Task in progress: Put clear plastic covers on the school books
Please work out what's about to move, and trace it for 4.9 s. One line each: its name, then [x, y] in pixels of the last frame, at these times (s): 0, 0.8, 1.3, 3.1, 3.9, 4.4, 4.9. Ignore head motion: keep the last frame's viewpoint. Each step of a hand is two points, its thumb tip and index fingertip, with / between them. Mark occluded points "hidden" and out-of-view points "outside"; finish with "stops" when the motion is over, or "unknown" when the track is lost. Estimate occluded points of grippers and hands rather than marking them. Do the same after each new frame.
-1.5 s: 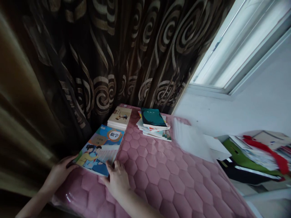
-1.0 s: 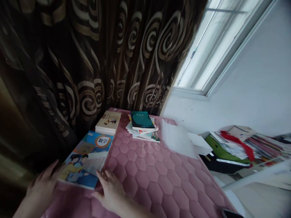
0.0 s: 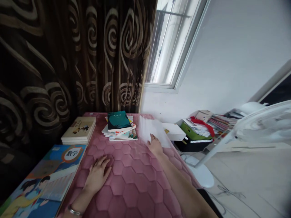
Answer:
clear plastic book cover: [152, 133] [128, 181] [127, 184] [122, 183] [119, 175] stops
teal green paperback book: [119, 121] [119, 121] [119, 121] [119, 121] [119, 121] [118, 122] [117, 127]
right hand: [150, 141]/[150, 135] [113, 211]/[106, 201] [143, 172]/[142, 166] [151, 169]/[154, 175] [129, 125]/[130, 126] [126, 125]/[127, 126] [123, 133]/[124, 132]

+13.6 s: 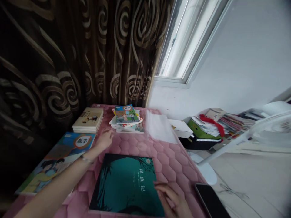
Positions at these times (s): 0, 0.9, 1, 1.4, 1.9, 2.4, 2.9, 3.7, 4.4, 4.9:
clear plastic book cover: [130, 145] [127, 147] [127, 147] [127, 147] [127, 147] [127, 147] [127, 147] [128, 138] [125, 135] [125, 135]
teal green paperback book: [127, 183] [131, 183] [130, 183] [130, 182] [128, 183] [127, 183] [126, 184] [130, 167] [129, 175] [127, 176]
left hand: [111, 136]/[114, 134] [97, 184]/[108, 169] [98, 182]/[108, 168] [100, 178]/[107, 167] [106, 214]/[117, 190] [102, 214]/[117, 193] [104, 167]/[104, 166] [115, 128]/[114, 129] [115, 140]/[115, 135] [115, 144]/[114, 138]
right hand: [159, 188]/[154, 185] [150, 174]/[148, 165] [150, 174]/[148, 164] [151, 174]/[148, 164] [148, 206]/[142, 187] [151, 217]/[140, 195] [150, 173]/[147, 172] [115, 158]/[114, 148] [113, 164]/[113, 149] [112, 163]/[113, 148]

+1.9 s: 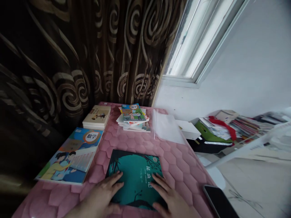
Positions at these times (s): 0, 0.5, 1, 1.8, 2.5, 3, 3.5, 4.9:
clear plastic book cover: [134, 144] [134, 144] [134, 144] [135, 135] [133, 132] stops
teal green paperback book: [135, 178] [135, 178] [135, 179] [138, 163] [137, 170] [135, 171] [137, 169] [138, 168]
left hand: [115, 205]/[125, 184] [112, 204]/[125, 187] [114, 161]/[114, 160] [122, 126]/[121, 126] [124, 137]/[123, 132] [123, 140]/[122, 135] [120, 139]/[117, 133] [118, 137]/[116, 134]
right hand: [155, 201]/[149, 183] [159, 212]/[148, 191] [159, 170]/[156, 169] [124, 154]/[123, 144] [121, 159]/[122, 145] [121, 158]/[122, 144] [141, 145]/[143, 139] [158, 142]/[159, 140]

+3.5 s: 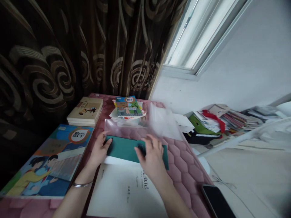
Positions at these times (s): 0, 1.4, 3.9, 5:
teal green paperback book: [132, 176] [133, 173] [133, 168] [133, 164]
left hand: [112, 139]/[109, 132] [110, 137]/[108, 132] [109, 136]/[107, 142] [109, 137]/[106, 143]
right hand: [138, 147]/[140, 139] [157, 142]/[157, 139] [159, 142]/[158, 146] [159, 141]/[158, 146]

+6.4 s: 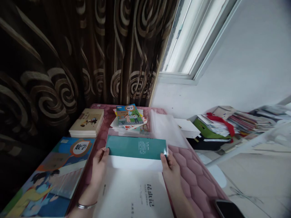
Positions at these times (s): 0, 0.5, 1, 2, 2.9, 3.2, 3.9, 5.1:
left hand: [109, 149]/[108, 152] [109, 150]/[108, 154] [109, 150]/[107, 155] [110, 150]/[108, 156] [111, 150]/[108, 157] [112, 150]/[110, 155] [113, 150]/[111, 149] outside/[146, 201]
right hand: [161, 155]/[161, 159] [162, 154]/[161, 160] [161, 155]/[161, 160] [161, 157]/[161, 161] [161, 155]/[162, 164] [162, 155]/[162, 162] [157, 148]/[157, 153] [152, 147]/[155, 146]

